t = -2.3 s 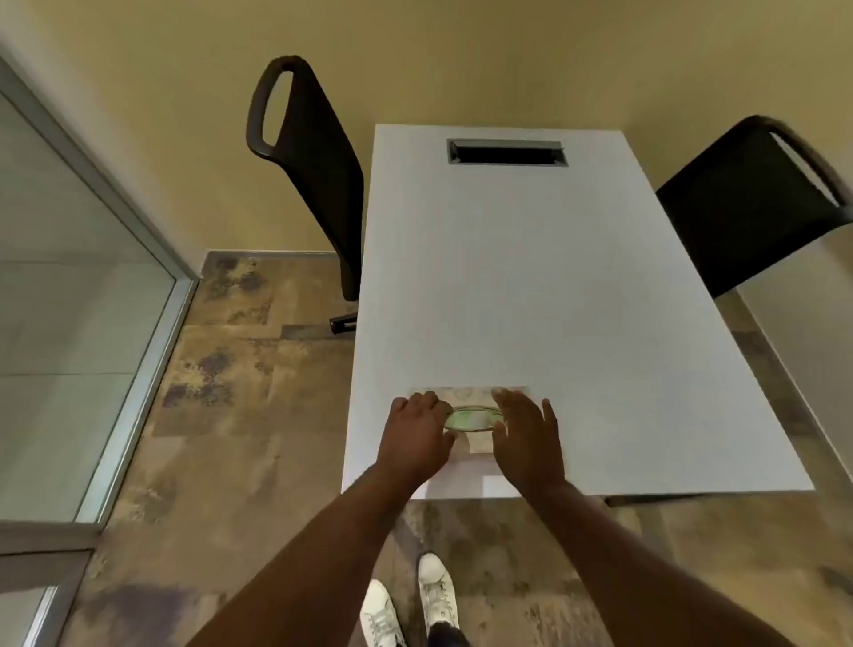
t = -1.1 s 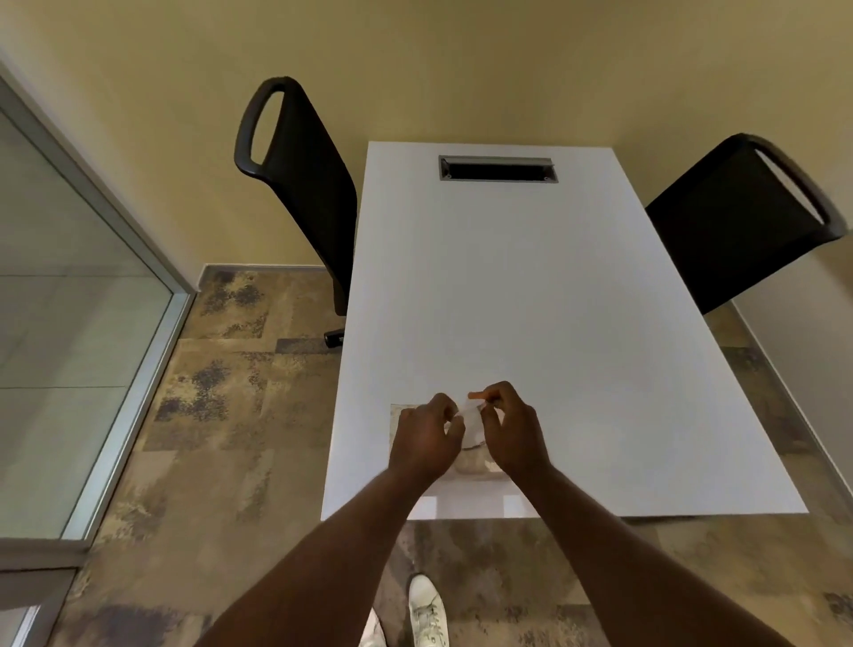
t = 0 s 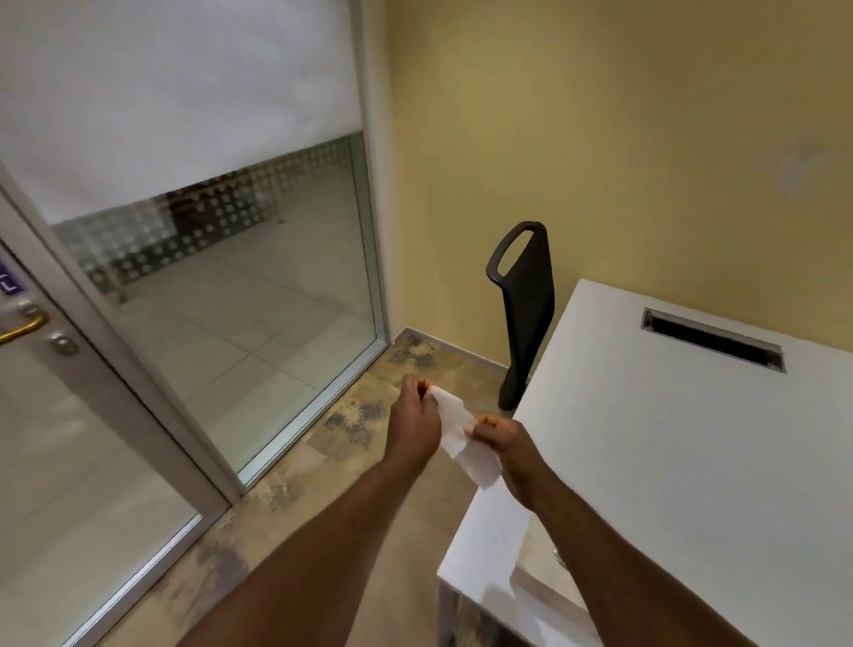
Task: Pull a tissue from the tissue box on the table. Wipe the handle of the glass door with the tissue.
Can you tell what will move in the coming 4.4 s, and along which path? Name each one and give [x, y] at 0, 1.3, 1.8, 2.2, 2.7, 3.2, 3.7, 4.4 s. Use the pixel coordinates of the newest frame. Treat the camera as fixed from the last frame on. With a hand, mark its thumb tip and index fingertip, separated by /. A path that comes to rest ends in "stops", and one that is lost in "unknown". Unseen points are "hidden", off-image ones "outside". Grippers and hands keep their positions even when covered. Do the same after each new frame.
white paper tissue: [464, 438] [74, 385] [55, 331] [47, 293] [9, 306] [25, 313] [19, 318] [34, 326]
left hand: [428, 395]/[432, 390] [6, 400]/[12, 402] outside outside outside outside outside outside
right hand: [466, 426]/[464, 440] [59, 365]/[71, 368] [53, 326]/[58, 320] [46, 296]/[41, 294] [2, 317]/[10, 317] [28, 304]/[17, 310] [14, 306]/[18, 314] [27, 317]/[37, 319]

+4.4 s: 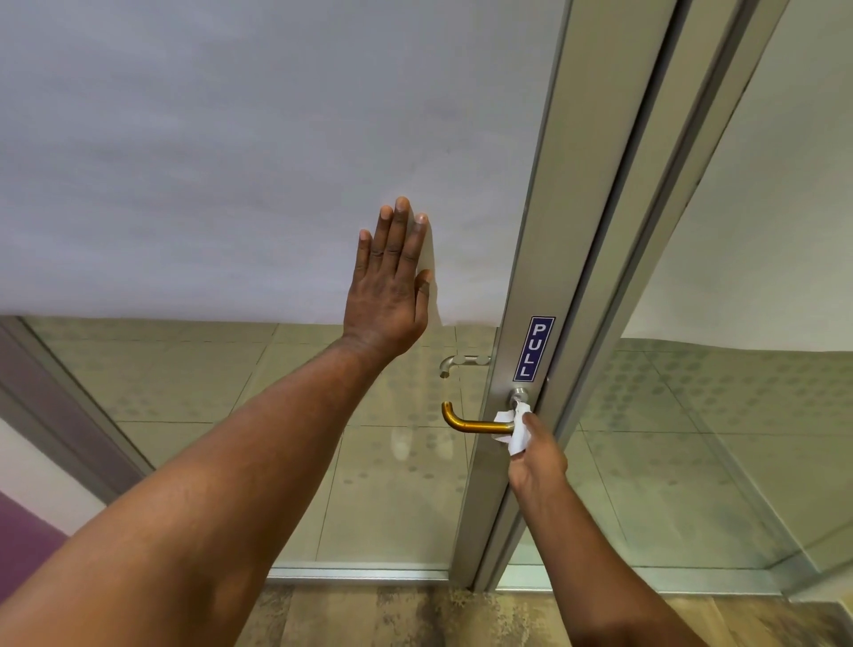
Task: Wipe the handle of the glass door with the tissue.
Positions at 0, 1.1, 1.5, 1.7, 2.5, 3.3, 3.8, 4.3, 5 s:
white paper tissue: [514, 427] [500, 428] [489, 442] [472, 442] [428, 407] [486, 384] [468, 391] [488, 388] [510, 401]
left hand: [419, 271]/[411, 211] [416, 270]/[410, 211] [416, 271]/[410, 212] [416, 271]/[410, 211] [413, 272]/[411, 214] [473, 377]/[469, 367] [438, 366]/[436, 363] [443, 359]/[444, 343] [415, 289]/[410, 235]
right hand: [517, 415]/[520, 418] [508, 435]/[501, 422] [498, 448]/[490, 427] [481, 448]/[474, 431] [444, 398]/[447, 417] [489, 381]/[494, 372] [484, 384]/[479, 379] [497, 395]/[507, 386] [504, 419]/[504, 408]

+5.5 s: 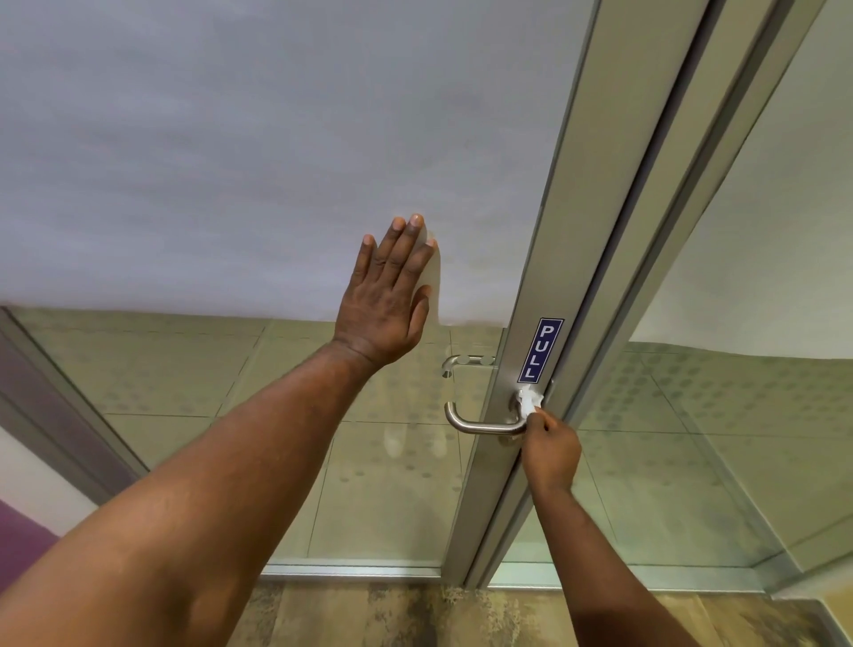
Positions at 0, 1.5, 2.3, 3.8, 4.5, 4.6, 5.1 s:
white paper tissue: [529, 400] [518, 453] [492, 429] hidden [534, 401] [527, 394] [526, 404]
right hand: [534, 416]/[519, 420] [519, 452]/[517, 450] [514, 459]/[500, 421] [454, 441]/[444, 433] [551, 409]/[551, 406] [539, 406]/[540, 398] [536, 429]/[531, 412]

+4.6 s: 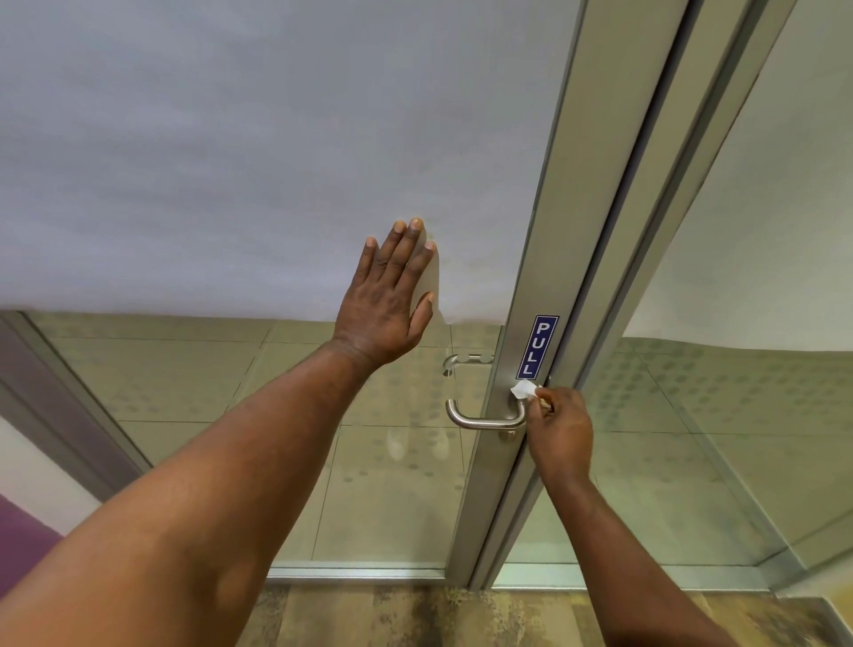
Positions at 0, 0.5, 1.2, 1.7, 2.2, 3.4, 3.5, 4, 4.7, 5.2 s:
white paper tissue: [525, 390] [525, 399] [537, 435] [525, 414] [486, 431] [454, 435] [464, 440] [519, 431] [521, 408] [516, 418]
right hand: [537, 400]/[538, 394] [535, 424]/[530, 407] [533, 449]/[534, 441] [534, 418]/[529, 409] [491, 443]/[492, 431] [450, 454]/[442, 426] [465, 453]/[456, 435] [528, 429]/[519, 425] [528, 416]/[530, 401] [521, 431]/[518, 410]

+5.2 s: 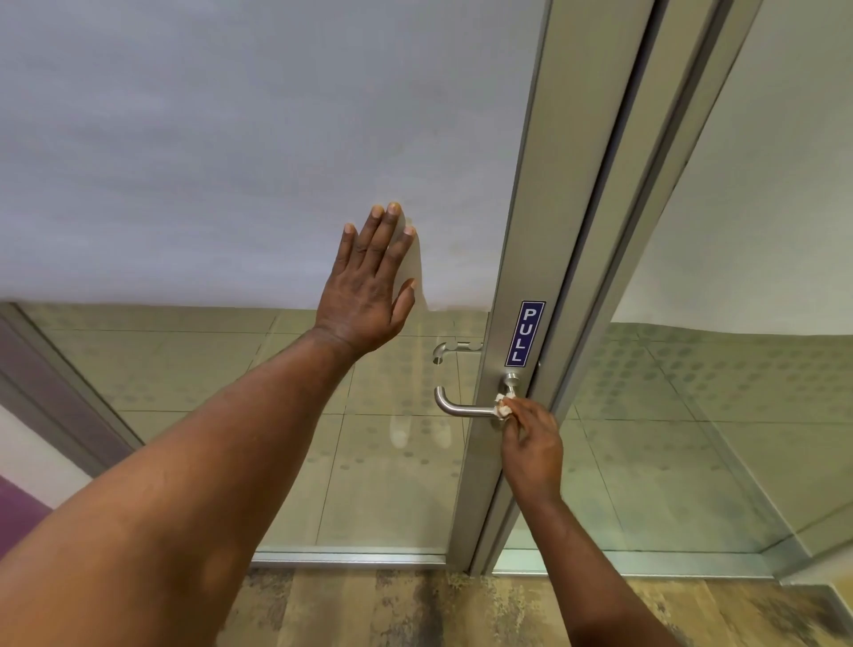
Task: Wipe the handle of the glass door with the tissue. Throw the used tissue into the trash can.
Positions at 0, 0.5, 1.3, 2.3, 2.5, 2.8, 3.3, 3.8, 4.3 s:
white paper tissue: [504, 406] [516, 415] [519, 410] [419, 392] [418, 414] [412, 415] [403, 372] [306, 406] [17, 492]
left hand: [409, 278]/[401, 219] [409, 279]/[402, 220] [410, 278]/[401, 218] [410, 282]/[401, 225] [409, 282]/[402, 226] [407, 284]/[399, 228] [387, 368]/[396, 331] [297, 392]/[298, 381] [10, 502]/[18, 470]
right hand: [509, 418]/[506, 398] [522, 429]/[521, 408] [519, 417]/[517, 407] [427, 405]/[424, 396] [440, 426]/[431, 422] [420, 416]/[404, 405] [413, 374]/[419, 360] [306, 423]/[308, 390] [37, 469]/[32, 459]

